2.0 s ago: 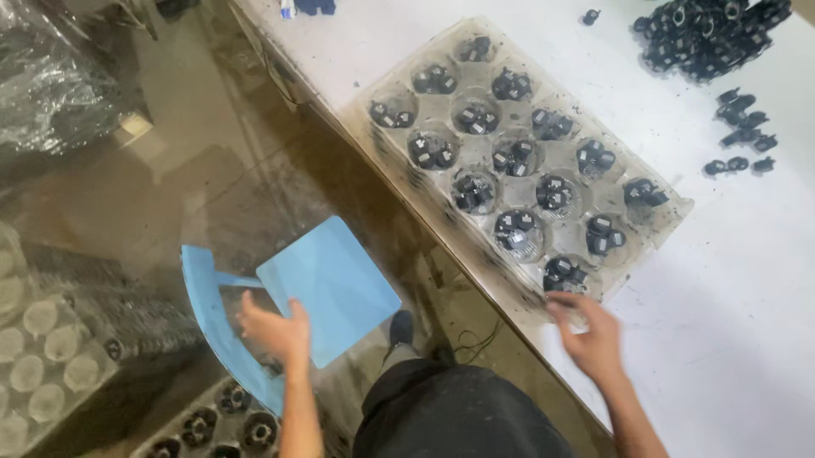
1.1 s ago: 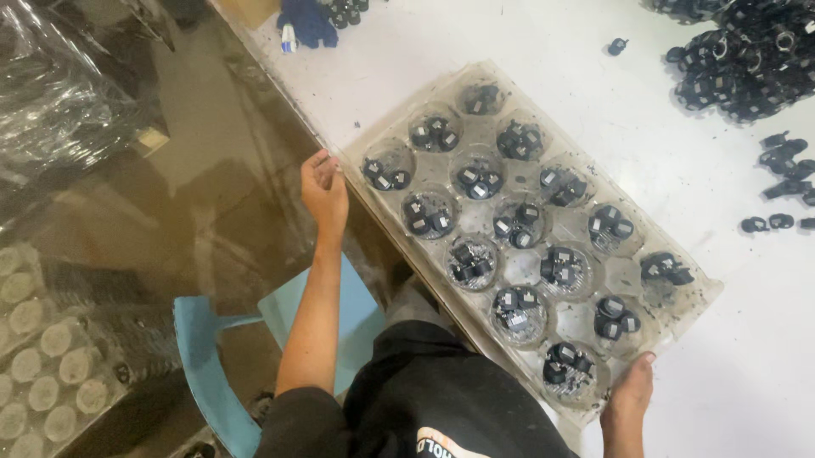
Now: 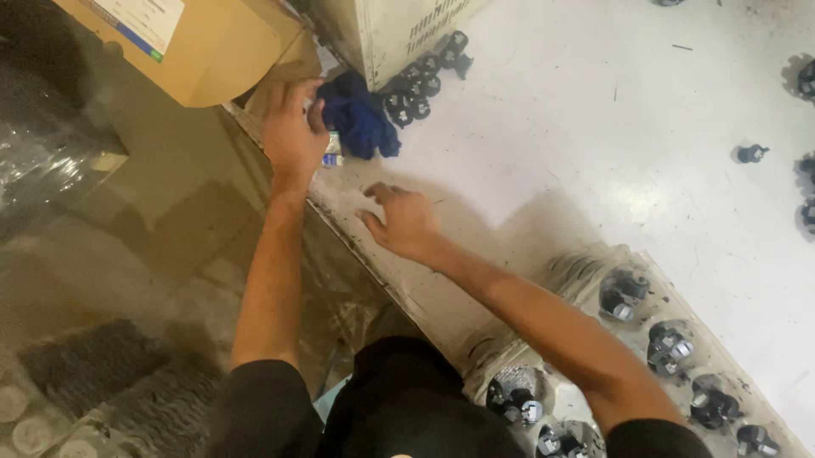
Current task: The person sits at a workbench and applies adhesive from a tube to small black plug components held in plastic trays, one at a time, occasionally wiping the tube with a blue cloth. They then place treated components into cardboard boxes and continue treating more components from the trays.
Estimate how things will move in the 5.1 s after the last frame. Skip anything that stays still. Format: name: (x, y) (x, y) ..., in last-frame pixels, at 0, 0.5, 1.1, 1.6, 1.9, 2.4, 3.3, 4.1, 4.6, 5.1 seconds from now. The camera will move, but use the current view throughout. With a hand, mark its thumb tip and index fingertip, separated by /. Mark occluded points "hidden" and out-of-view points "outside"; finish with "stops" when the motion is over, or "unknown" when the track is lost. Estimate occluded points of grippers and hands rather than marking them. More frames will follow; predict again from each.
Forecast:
blue cloth: (358, 117) (358, 117) (370, 132) (445, 294) (428, 361) (398, 418) (418, 423) (423, 402) (424, 391) (427, 394)
adhesive tube: (331, 149) (332, 162) (523, 259) (488, 318) (459, 395) (419, 428) (429, 407) (430, 401) (435, 400) (430, 405)
left hand: (323, 97)/(325, 66) (308, 119)/(301, 98) (354, 151)/(357, 139) (430, 296)/(429, 277) (407, 380)/(418, 354) (388, 425)/(389, 422) (409, 425)/(415, 427) (416, 402)/(423, 402) (424, 392)/(431, 389) (430, 395)/(435, 389)
right hand: (349, 205)/(363, 184) (328, 166)/(339, 149) (530, 277)/(538, 261) (493, 337)/(503, 315) (459, 413)/(462, 391) (423, 442)/(433, 423) (421, 422)/(425, 415) (425, 410)/(416, 412) (427, 411)/(421, 407) (439, 409)/(426, 407)

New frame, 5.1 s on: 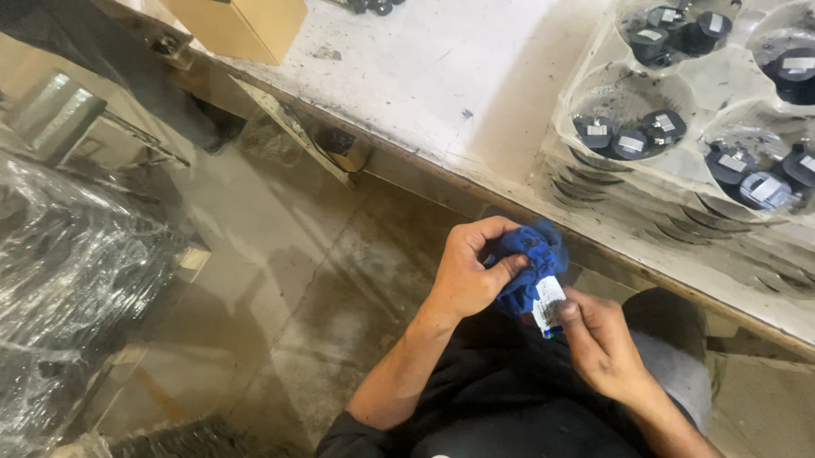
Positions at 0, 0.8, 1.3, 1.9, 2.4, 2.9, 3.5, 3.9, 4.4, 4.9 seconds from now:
blue cloth: (528, 262) (536, 265) (550, 281) (554, 286) (549, 276) (566, 256) (557, 261) (528, 252) (477, 232) (374, 36)
adhesive tube: (549, 303) (554, 313) (567, 332) (575, 331) (561, 317) (587, 295) (587, 294) (569, 281) (525, 241) (534, 244)
left hand: (531, 260)/(532, 243) (533, 274)/(538, 257) (548, 286)/(550, 266) (554, 290)/(552, 272) (520, 261)/(527, 249) (554, 272)/(549, 254) (557, 278)/(543, 263) (519, 255)/(510, 244) (460, 226)/(459, 218) (378, 40)/outside
right hand: (563, 301)/(545, 313) (558, 343)/(543, 333) (562, 357)/(543, 364) (565, 353)/(558, 354) (590, 355)/(602, 342) (637, 333)/(621, 311) (590, 312)/(597, 289) (564, 287)/(586, 262) (527, 252)/(538, 230) (557, 252)/(537, 235)

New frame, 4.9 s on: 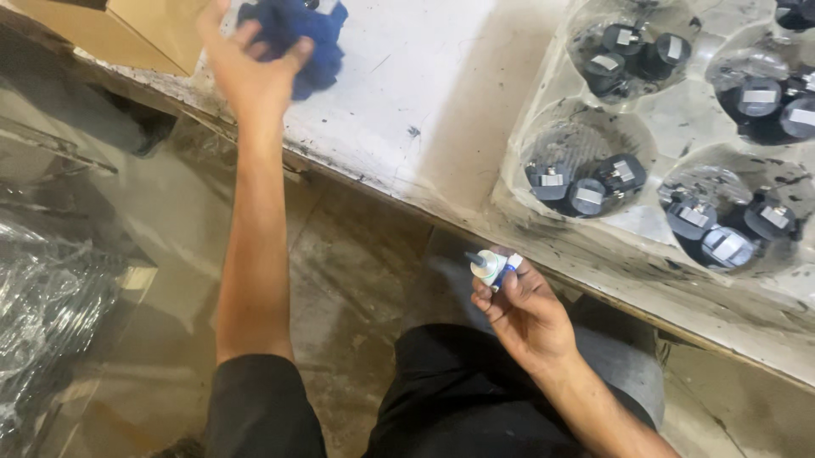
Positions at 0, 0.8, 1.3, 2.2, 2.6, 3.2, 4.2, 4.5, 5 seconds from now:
blue cloth: (298, 41) (320, 43) stops
adhesive tube: (493, 267) (644, 357) (705, 368) (689, 361) (689, 371) (677, 377) (704, 375) (698, 375) (809, 392)
black plug component: (549, 179) (552, 165) (547, 247) (598, 278) (599, 280) (600, 284) (607, 311) (603, 313) (569, 112)
left hand: (304, 43)/outside (540, 191)/(543, 157) (583, 268)/(573, 206) (598, 298)/(601, 242) (600, 303)/(603, 245) (606, 315)/(608, 250) (584, 330)/(611, 283) (573, 321)/(605, 284) (557, 135)/(582, 89)
right hand: (516, 277)/(495, 256) (663, 383)/(653, 334) (694, 376)/(753, 372) (663, 380)/(740, 379) (660, 390)/(727, 392) (646, 398)/(712, 402) (672, 389)/(767, 399) (671, 385)/(748, 397) (805, 387)/outside

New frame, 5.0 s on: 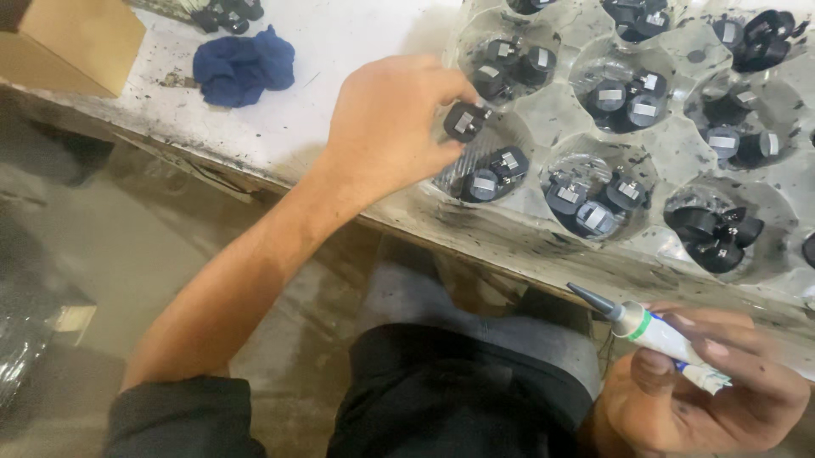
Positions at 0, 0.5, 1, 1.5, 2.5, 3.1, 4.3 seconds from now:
adhesive tube: (660, 337) (685, 323) (660, 305) (604, 338) (581, 337) stops
black plug component: (483, 184) (481, 177) (451, 194) (490, 264) (489, 267) (487, 261) (495, 285)
left hand: (456, 142)/(469, 103) (500, 191)/(455, 171) (462, 232)/(448, 151) (505, 286)/(494, 230) (496, 292)/(499, 236) (493, 290)/(495, 235) (481, 300)/(505, 267)
right hand: (656, 333)/(719, 352) (683, 329)/(735, 331) (649, 316)/(694, 318) (600, 337)/(667, 337) (562, 359)/(601, 353) (558, 360)/(596, 356) (566, 349)/(605, 345)

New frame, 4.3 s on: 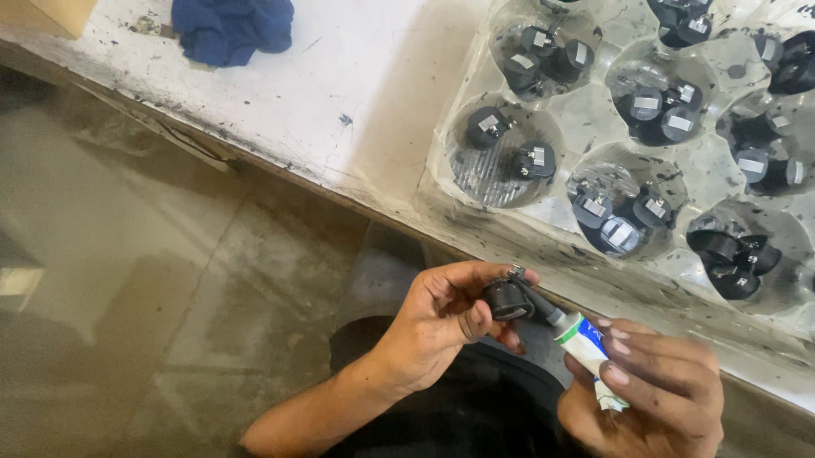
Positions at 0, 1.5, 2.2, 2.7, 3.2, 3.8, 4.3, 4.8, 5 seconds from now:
adhesive tube: (587, 350) (648, 333) (608, 347) (585, 355) (582, 357) (580, 358) (592, 351) (587, 348) (595, 341)
black plug component: (507, 298) hidden (477, 176) stops
black plug component: (535, 159) (564, 149) (510, 275) (514, 276) (513, 277) (512, 277) (526, 302) (516, 297) (518, 290)
left hand: (487, 309)/(512, 275) (544, 162)/(556, 132) (515, 298)/(512, 237) (515, 301)/(524, 244) (512, 304)/(523, 244) (518, 308)/(522, 251) (509, 323)/(527, 278) (497, 311)/(521, 276) (512, 311)/(523, 264)
right hand: (564, 361)/(611, 364) (636, 333)/(681, 352) (579, 358)/(645, 366) (555, 357)/(607, 376) (557, 362)/(602, 380) (559, 362)/(601, 377) (564, 359)/(622, 371) (563, 358)/(616, 366) (586, 355)/(639, 363)

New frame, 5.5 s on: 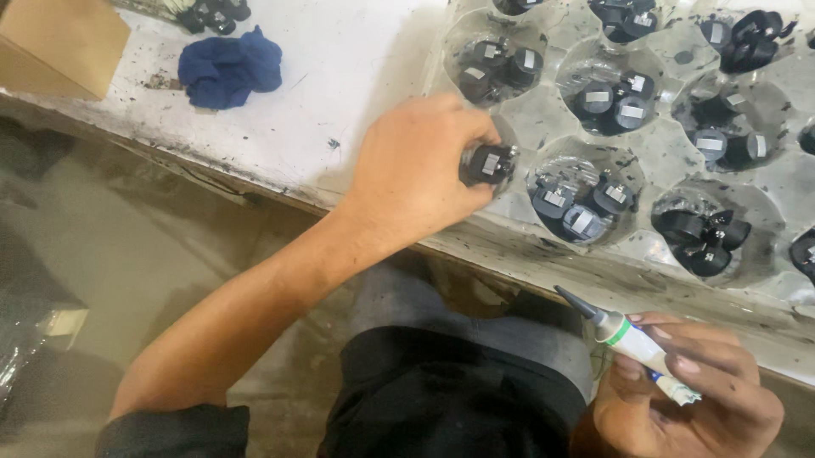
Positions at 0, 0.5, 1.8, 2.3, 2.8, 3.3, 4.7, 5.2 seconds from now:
adhesive tube: (638, 347) (668, 353) (616, 374) (607, 374) (604, 371) (613, 364) (746, 391) (729, 385)
black plug component: (551, 198) (558, 204) (537, 290) (532, 289) (522, 284) (539, 310) hidden hidden
left hand: (485, 183)/(491, 151) (542, 186)/(568, 171) (531, 312)/(542, 256) (531, 317)/(540, 254) (529, 315)/(535, 253) (531, 336)/(549, 288) (553, 171)/(558, 162) (592, 231)/(553, 203)
right hand: (630, 346)/(683, 363) (658, 354)/(705, 375) (585, 372)/(661, 398) (577, 381)/(636, 395) (574, 374)/(626, 387) (582, 356)/(655, 387) (727, 373)/(756, 401) (724, 374)/(756, 401)

